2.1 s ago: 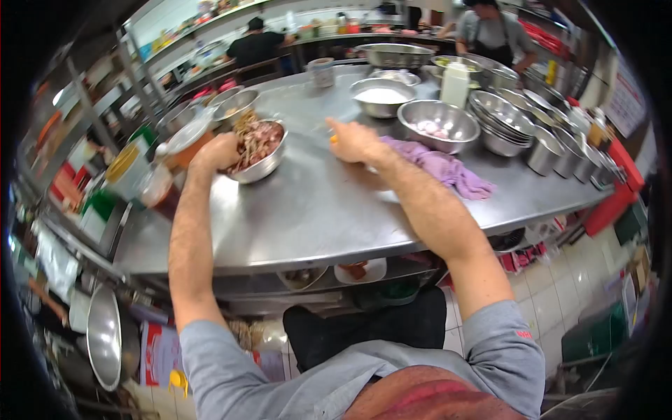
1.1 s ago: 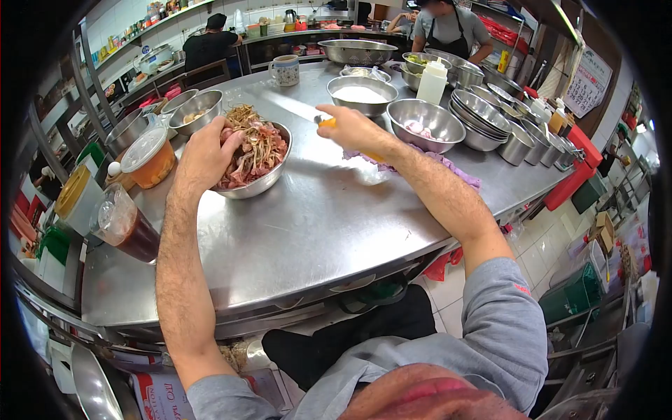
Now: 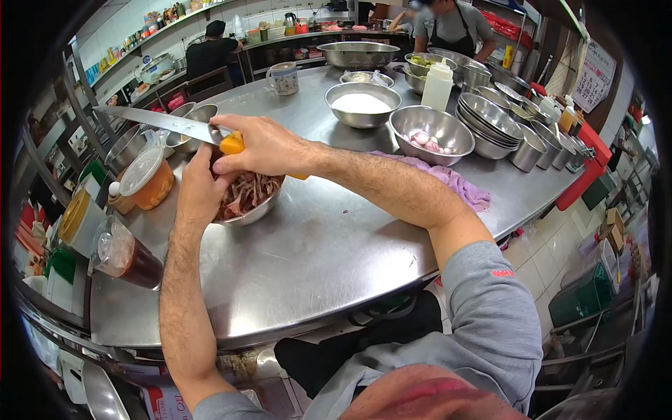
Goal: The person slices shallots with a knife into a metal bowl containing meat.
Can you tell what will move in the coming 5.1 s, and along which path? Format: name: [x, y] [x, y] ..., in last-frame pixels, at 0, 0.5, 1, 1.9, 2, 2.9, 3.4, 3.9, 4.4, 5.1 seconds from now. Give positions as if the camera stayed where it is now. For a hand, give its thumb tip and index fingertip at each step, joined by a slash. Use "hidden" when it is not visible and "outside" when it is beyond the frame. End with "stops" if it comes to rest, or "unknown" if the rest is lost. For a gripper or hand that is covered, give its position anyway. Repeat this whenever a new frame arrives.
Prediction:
long knife with orange handle: [200, 131] [203, 122] [206, 125] [228, 98] [224, 108] [218, 123] [206, 137] [206, 130] [197, 130] [185, 141]
left hand: [233, 163]/[222, 149] [228, 163]/[228, 146] [230, 163]/[229, 158] [222, 167]/[225, 147] [229, 163]/[225, 137] [223, 153]/[209, 144] [209, 146]/[200, 140] [206, 146]/[201, 155] [208, 142]/[202, 136] [207, 147]/[204, 140]
right hand: [220, 172]/[219, 123] [231, 157]/[223, 108] [230, 158]/[218, 116] [224, 135]/[232, 95] [221, 142]/[229, 105] [214, 145]/[220, 122] [207, 161]/[215, 131] [214, 139]/[218, 130] [214, 135]/[215, 146] [214, 154]/[205, 140]

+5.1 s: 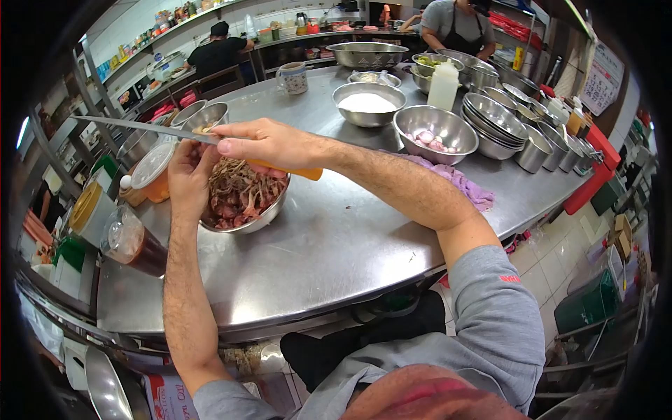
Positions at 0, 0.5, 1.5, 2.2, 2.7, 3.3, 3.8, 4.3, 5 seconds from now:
long knife with orange handle: [194, 136] [195, 145] [206, 137] [210, 126] [218, 126] [201, 133] [218, 121] [221, 127] [204, 139]
small purple shallot: [203, 149] [203, 157] [210, 151] [209, 140] [216, 143] [204, 140] [216, 147] [211, 146] [209, 156]
right hand: [221, 148]/[214, 136] [225, 155]/[214, 146] [227, 144]/[217, 148] [227, 132]/[219, 146] [233, 123]/[254, 150] [223, 125]/[236, 152] [232, 117]/[238, 140] [234, 122]/[246, 143] [226, 153]/[225, 129]

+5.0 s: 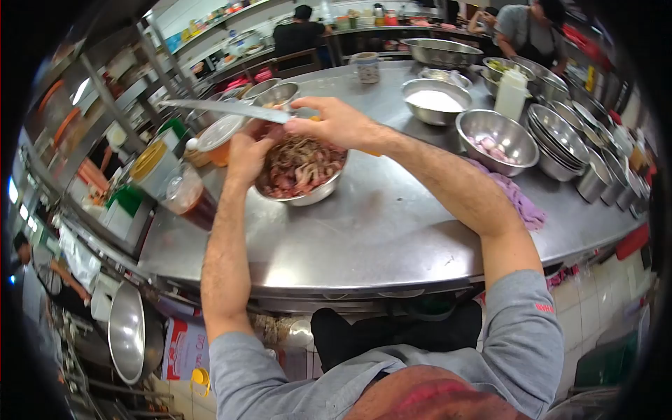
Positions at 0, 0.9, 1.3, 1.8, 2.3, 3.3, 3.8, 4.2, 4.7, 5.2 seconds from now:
long knife with orange handle: [268, 114] [288, 111] [277, 101] [313, 108] [335, 114] [312, 112] [226, 163] [229, 161] [252, 128] [224, 153]
small purple shallot: [273, 130] [269, 131] [239, 147] [239, 200] [229, 201] [264, 166] [252, 156] [258, 165] [267, 165] [259, 176]
left hand: [279, 131]/[278, 114] [274, 131]/[270, 117] [252, 150]/[242, 138] [245, 206]/[236, 192] [233, 206]/[231, 192] [255, 166]/[257, 160] [245, 164]/[252, 154] [258, 168]/[263, 163] [261, 166]/[263, 165] [262, 171]/[260, 166]
right hand: [286, 130]/[289, 108] [301, 125]/[307, 111] [290, 120]/[296, 99] [320, 138]/[327, 105] [339, 148]/[351, 118] [315, 132]/[327, 117] [262, 167]/[268, 152] [276, 160]/[268, 145] [286, 131]/[272, 152] [280, 145]/[266, 144]

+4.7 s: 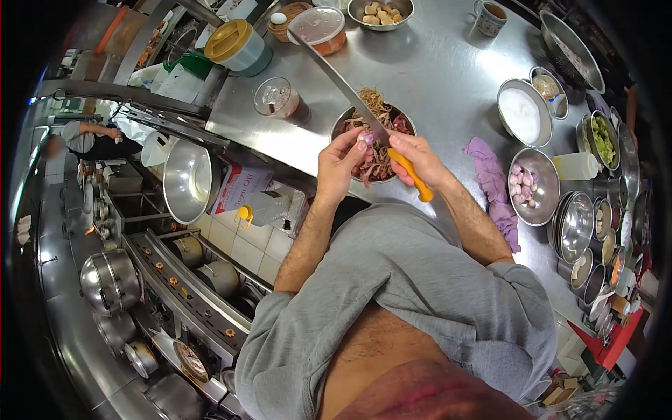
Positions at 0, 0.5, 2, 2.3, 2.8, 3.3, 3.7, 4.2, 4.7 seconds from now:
long knife with orange handle: [364, 111] [341, 139] [337, 136] [363, 120] [340, 132] [355, 131] [360, 124] [377, 116] [341, 140]
small purple shallot: [366, 139] [360, 153] [361, 143] [363, 144] [360, 145] [363, 148] stops
left hand: [363, 142]/[363, 133] [363, 153]/[361, 140] [359, 151]/[351, 143] [359, 149]/[355, 139] [357, 151]/[355, 142] [359, 152]/[360, 139] [371, 149]/[366, 133] [366, 153]/[359, 138] [369, 156]/[356, 142]
right hand: [390, 144]/[374, 133] [383, 164]/[372, 135] [374, 165]/[365, 137] [385, 153]/[370, 139] [380, 159]/[369, 134] [385, 155]/[373, 141] [390, 142]/[385, 162] [399, 132]/[390, 150] [379, 169]/[371, 144]

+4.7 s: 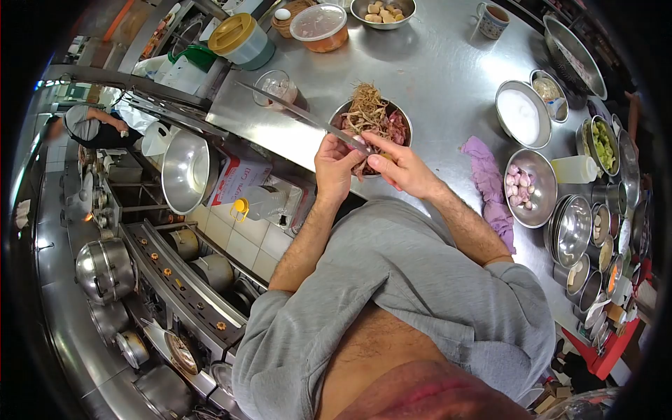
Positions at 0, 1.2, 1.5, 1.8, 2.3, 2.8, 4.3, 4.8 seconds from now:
long knife with orange handle: [334, 131] [338, 125] [348, 123] [348, 124] [333, 127] [354, 120] [332, 121] [330, 127]
small purple shallot: [357, 142] [360, 132] [358, 131] [357, 132] [355, 132] [356, 136] [354, 127] [352, 130]
left hand: [362, 148]/[350, 135] [356, 139]/[353, 123] [354, 136]/[356, 122] [354, 134]/[353, 124] [352, 138]/[351, 127] [354, 140]/[352, 129] [351, 131]/[347, 123] [352, 134]/[347, 127]
right hand: [371, 160]/[364, 137] [372, 155]/[370, 126] [376, 149]/[369, 128] [376, 148]/[374, 123] [366, 160]/[366, 129] [380, 142]/[364, 137] [363, 152]/[367, 125] [363, 157]/[362, 127]

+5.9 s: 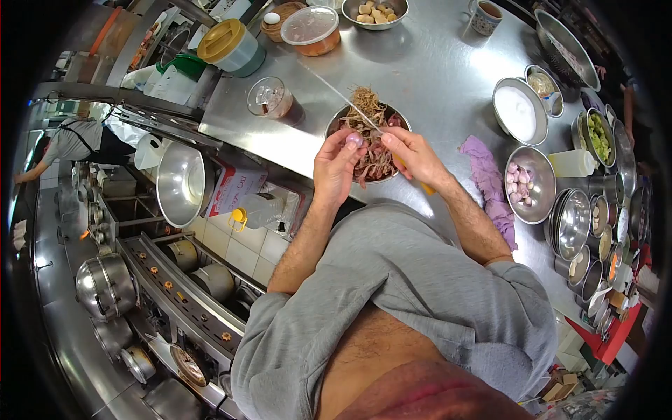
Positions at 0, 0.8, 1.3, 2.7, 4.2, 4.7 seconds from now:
long knife with orange handle: [368, 120] [334, 138] [369, 112] [366, 119] [366, 113] [360, 119]
right hand: [384, 138]/[378, 129] [373, 165]/[365, 138] [388, 137]/[374, 131] [388, 139]/[371, 134] [387, 138]/[371, 130] [379, 143]/[377, 134]

